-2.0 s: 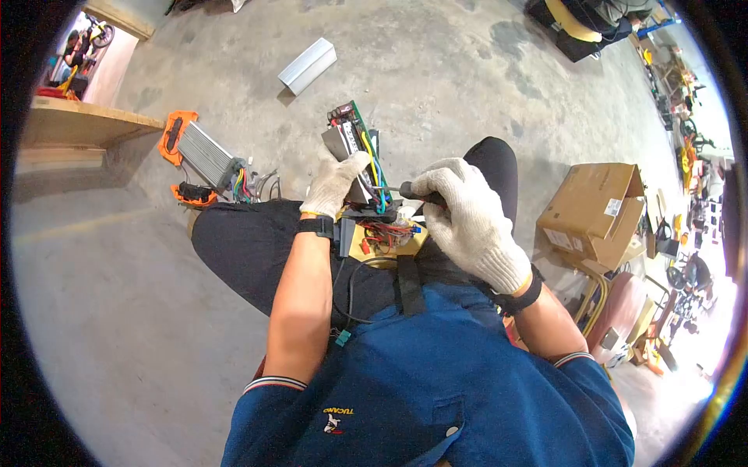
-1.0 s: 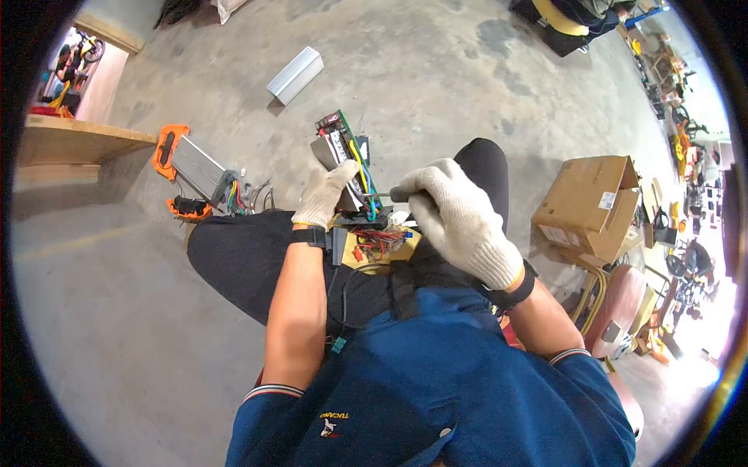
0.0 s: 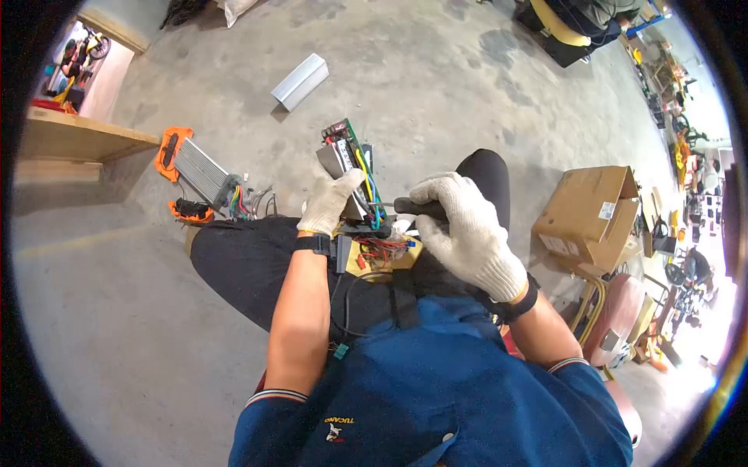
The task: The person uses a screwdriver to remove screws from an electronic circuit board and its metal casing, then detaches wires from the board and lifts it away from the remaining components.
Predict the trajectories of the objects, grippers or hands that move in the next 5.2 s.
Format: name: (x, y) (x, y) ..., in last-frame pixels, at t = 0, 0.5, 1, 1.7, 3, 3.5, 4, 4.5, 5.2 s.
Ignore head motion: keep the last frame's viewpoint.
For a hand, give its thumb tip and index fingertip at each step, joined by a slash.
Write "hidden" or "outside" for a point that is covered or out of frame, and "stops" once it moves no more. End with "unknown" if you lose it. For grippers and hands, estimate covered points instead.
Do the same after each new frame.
red and black screwdriver: (406, 205) (402, 206) (403, 206) (405, 201) (419, 199) (429, 197) (472, 173) (436, 192) (445, 204)
right hand: (426, 219)/(417, 200) (418, 221)/(413, 200) (419, 215)/(417, 200) (410, 209)/(415, 187) (440, 208)/(437, 187) (451, 200)/(457, 179) (491, 148)/(495, 131) (373, 198)/(369, 196) (381, 203)/(376, 191)

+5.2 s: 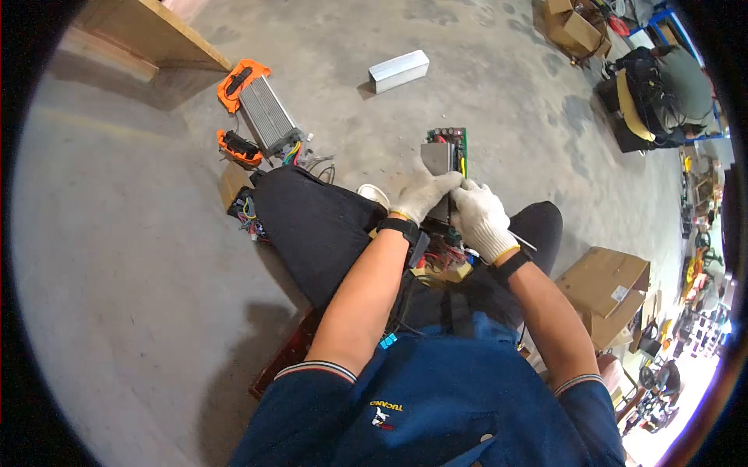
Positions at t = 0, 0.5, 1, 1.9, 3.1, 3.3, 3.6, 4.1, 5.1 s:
red and black screwdriver: (514, 237) (539, 209) (510, 230) (506, 228) (512, 227) (510, 228) (509, 227) (514, 226) (517, 225)
left hand: (454, 178)/(431, 165) (454, 179)/(439, 171) (454, 176)/(449, 176) (460, 178)/(450, 172) (456, 180)/(444, 174) (461, 179)/(452, 179) (464, 180)/(454, 178) (461, 179)/(450, 176) (466, 181)/(454, 169)
right hand: (459, 215)/(458, 202) (573, 191)/(572, 179) (513, 241)/(530, 221) (510, 232)/(527, 222) (518, 236)/(524, 224) (514, 239)/(520, 223) (513, 238)/(519, 220) (520, 236)/(525, 222) (525, 233)/(529, 220)

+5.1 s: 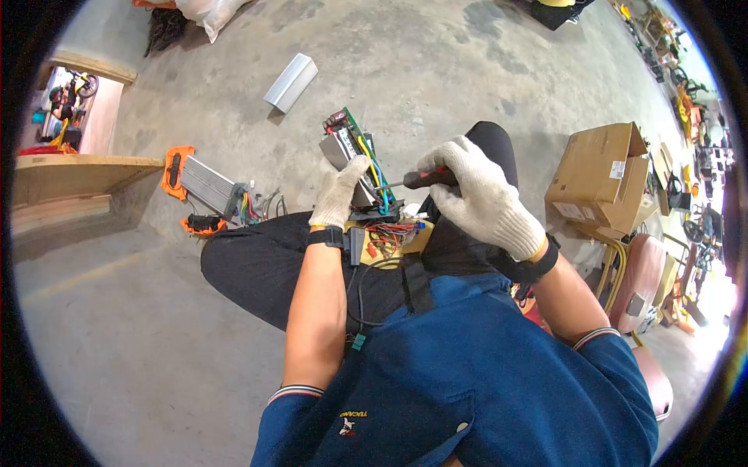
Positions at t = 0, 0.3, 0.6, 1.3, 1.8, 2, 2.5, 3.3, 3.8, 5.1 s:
right hand: (428, 181)/(428, 166) (418, 192)/(416, 172) (423, 192)/(416, 171) (427, 195)/(416, 178) (426, 199)/(416, 178) (423, 197)/(415, 175) (414, 184)/(411, 160) (416, 171)/(417, 145) (418, 173)/(419, 150) (419, 176)/(415, 152)

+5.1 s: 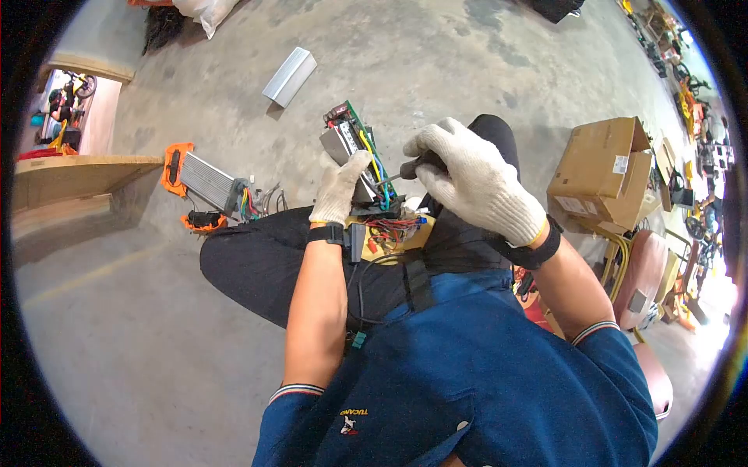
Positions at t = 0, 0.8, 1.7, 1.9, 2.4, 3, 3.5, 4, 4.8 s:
left hand: (366, 152)/(360, 144) (365, 157)/(362, 154) (367, 152)/(367, 157) (367, 152)/(368, 156) (369, 156)/(364, 153) (368, 155)/(353, 149) (372, 155)/(334, 150) (369, 156)/(332, 148) (371, 154)/(349, 147)
right hand: (420, 172)/(416, 147) (421, 174)/(415, 152) (425, 174)/(415, 153) (429, 169)/(420, 151) (435, 169)/(425, 151) (425, 169)/(422, 152) (431, 158)/(432, 145) (421, 169)/(421, 142) (423, 178)/(418, 159)

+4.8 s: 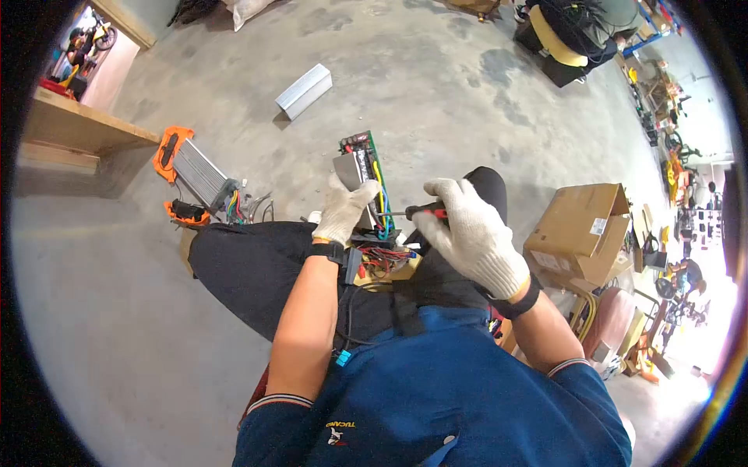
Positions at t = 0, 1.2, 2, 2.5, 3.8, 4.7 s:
red and black screwdriver: (417, 212) (423, 212) (415, 217) (416, 249) stops
left hand: (377, 185)/(354, 174) (376, 184)/(362, 179) (379, 185)/(362, 179) (374, 183)/(370, 183) (382, 191)/(373, 180) (386, 194)/(362, 180)
right hand: (430, 217)/(429, 199) (439, 221)/(435, 201) (421, 227)/(426, 208) (423, 263)/(427, 244) (418, 274)/(418, 261) (418, 266)/(418, 247)

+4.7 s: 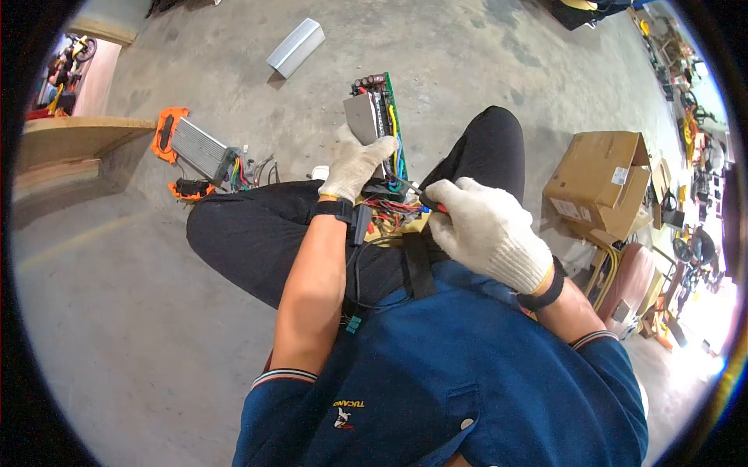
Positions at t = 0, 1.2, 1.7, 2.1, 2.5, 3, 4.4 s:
green circuit board with metal plate and colored wires: (379, 132) (380, 129) (367, 127) (346, 132) (347, 131) (346, 131) (360, 143)
red and black screwdriver: (429, 200) (450, 173) (457, 171) (461, 147) (394, 134) (389, 130) (398, 156)
left hand: (395, 140)/(368, 129) (396, 138)/(373, 126) (389, 137)/(344, 125) (365, 137)/(317, 129) (366, 136)/(348, 135) (363, 138)/(343, 136) (379, 142)/(329, 125)
right hand: (438, 219)/(437, 197) (463, 182)/(467, 166) (477, 179)/(478, 162) (486, 147)/(468, 144) (382, 184)/(386, 153) (369, 179)/(378, 146) (386, 171)/(383, 157)

